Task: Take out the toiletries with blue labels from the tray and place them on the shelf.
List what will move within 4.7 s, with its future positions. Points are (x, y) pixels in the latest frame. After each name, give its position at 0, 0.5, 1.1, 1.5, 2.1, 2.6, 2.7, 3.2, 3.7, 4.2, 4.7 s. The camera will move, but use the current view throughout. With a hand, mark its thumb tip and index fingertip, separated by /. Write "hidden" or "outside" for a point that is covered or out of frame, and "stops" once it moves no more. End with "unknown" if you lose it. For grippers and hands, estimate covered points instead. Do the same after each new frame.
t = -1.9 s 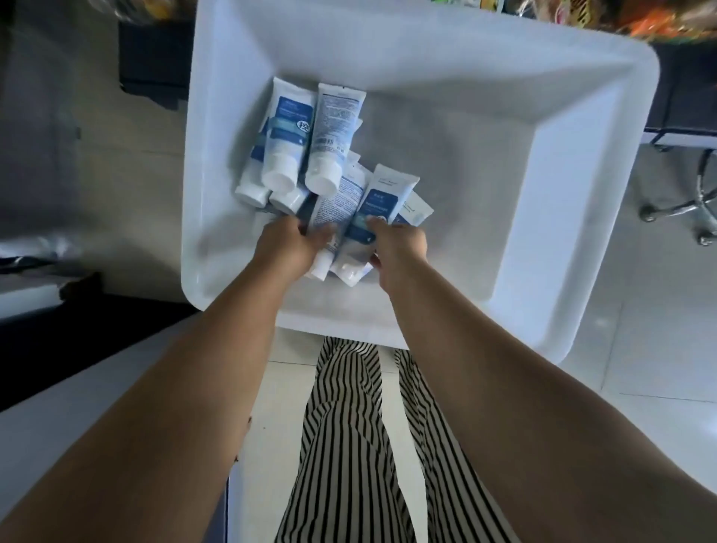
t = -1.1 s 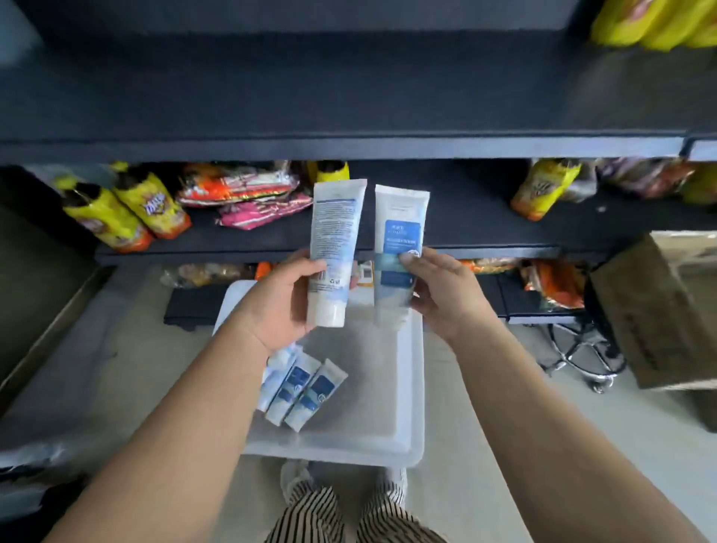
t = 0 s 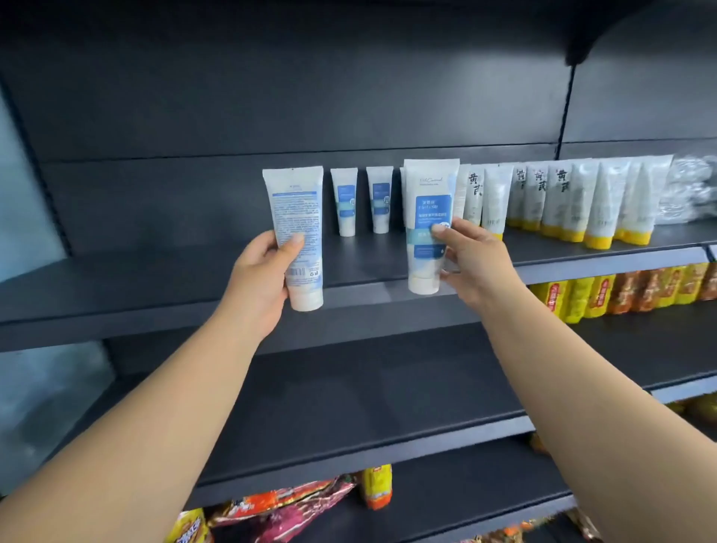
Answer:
white tube with blue label: (298, 237) (339, 220) (349, 207) (347, 205) (349, 203) stops
white tube with blue label: (428, 226) (406, 217) (386, 206) (382, 203) (387, 202) (379, 204) stops
left hand: (299, 236)/(304, 226) (342, 217)/(339, 212) (353, 205)/(351, 201) (352, 203)/(349, 199) (343, 202)/(341, 219) (381, 228)/(375, 229) (396, 239)/(388, 240) (406, 442)/(389, 456) outside outside outside
right hand: (430, 227)/(426, 217) (409, 212)/(406, 208) (392, 204)/(387, 202) (389, 201)/(385, 198) (390, 205)/(393, 211) (412, 228)/(410, 220) (430, 235)/(424, 226) (442, 413)/(440, 408) outside outside outside

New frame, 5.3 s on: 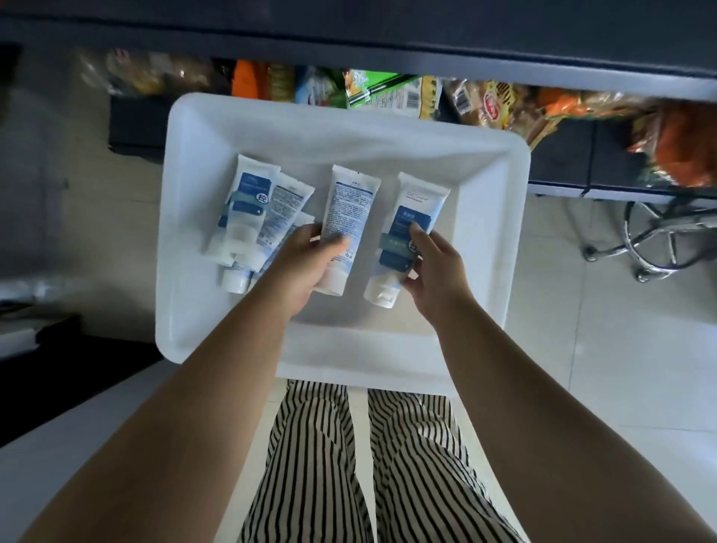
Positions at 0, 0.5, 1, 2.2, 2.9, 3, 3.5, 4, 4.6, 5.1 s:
white tube with blue label: (345, 230) outside hidden hidden hidden hidden hidden hidden hidden hidden
white tube with blue label: (404, 240) outside hidden hidden hidden hidden hidden hidden hidden hidden
left hand: (350, 238)/(356, 237) outside unknown
right hand: (408, 229)/(398, 225) outside unknown

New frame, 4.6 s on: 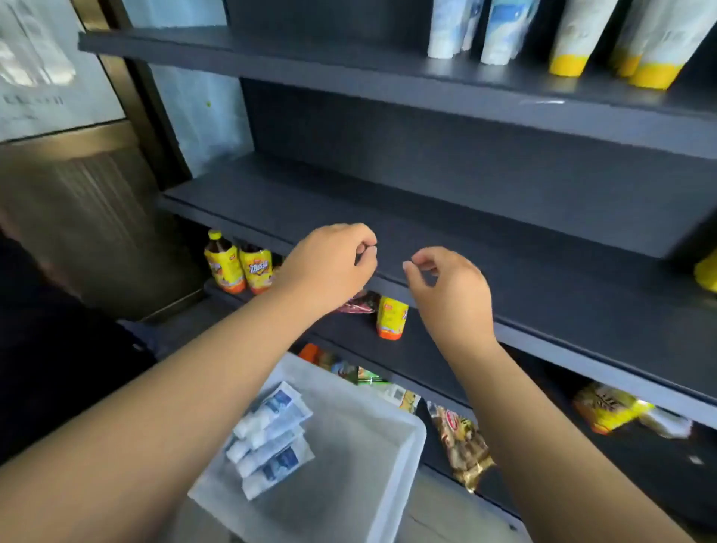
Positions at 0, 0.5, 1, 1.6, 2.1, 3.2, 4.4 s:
white tube with blue label: (267, 411) (267, 411) (267, 411) (267, 411) (273, 412) (285, 296) outside
white tube with blue label: (280, 424) (280, 424) (280, 424) (280, 424) (284, 427) (345, 324) outside
left hand: (371, 240)/(373, 236) (297, 413)/(298, 413) (260, 426)/(262, 431) (257, 422)/(251, 419) (274, 416)/(266, 422) (285, 296)/(303, 311) outside
right hand: (407, 256)/(411, 256) (372, 410)/(374, 419) (321, 444)/(322, 459) (278, 466)/(271, 485) (282, 429)/(277, 439) (349, 336)/(340, 326) outside

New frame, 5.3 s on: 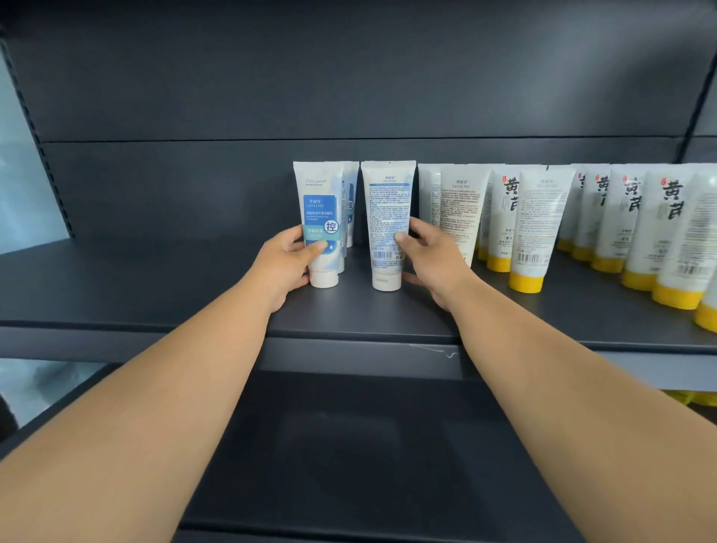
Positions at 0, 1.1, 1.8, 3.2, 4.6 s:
white tube with blue label: (322, 224) (329, 223) (343, 231) stops
left hand: (325, 239)/(324, 225) (333, 238)/(327, 232) (279, 499)/(279, 469) outside outside
right hand: (396, 233)/(384, 217) (394, 235)/(389, 230) (380, 510)/(389, 486) outside outside

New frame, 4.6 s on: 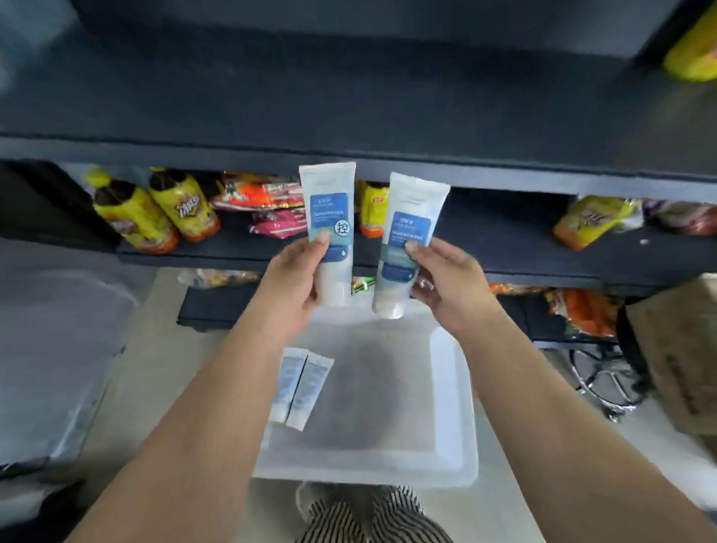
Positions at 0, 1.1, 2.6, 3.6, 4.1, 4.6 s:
white tube with blue label: (330, 233) hidden outside hidden hidden hidden
white tube with blue label: (407, 245) hidden outside hidden hidden hidden
white tube with blue label: (287, 384) (287, 384) (287, 384) (287, 384) (287, 384) (294, 371)

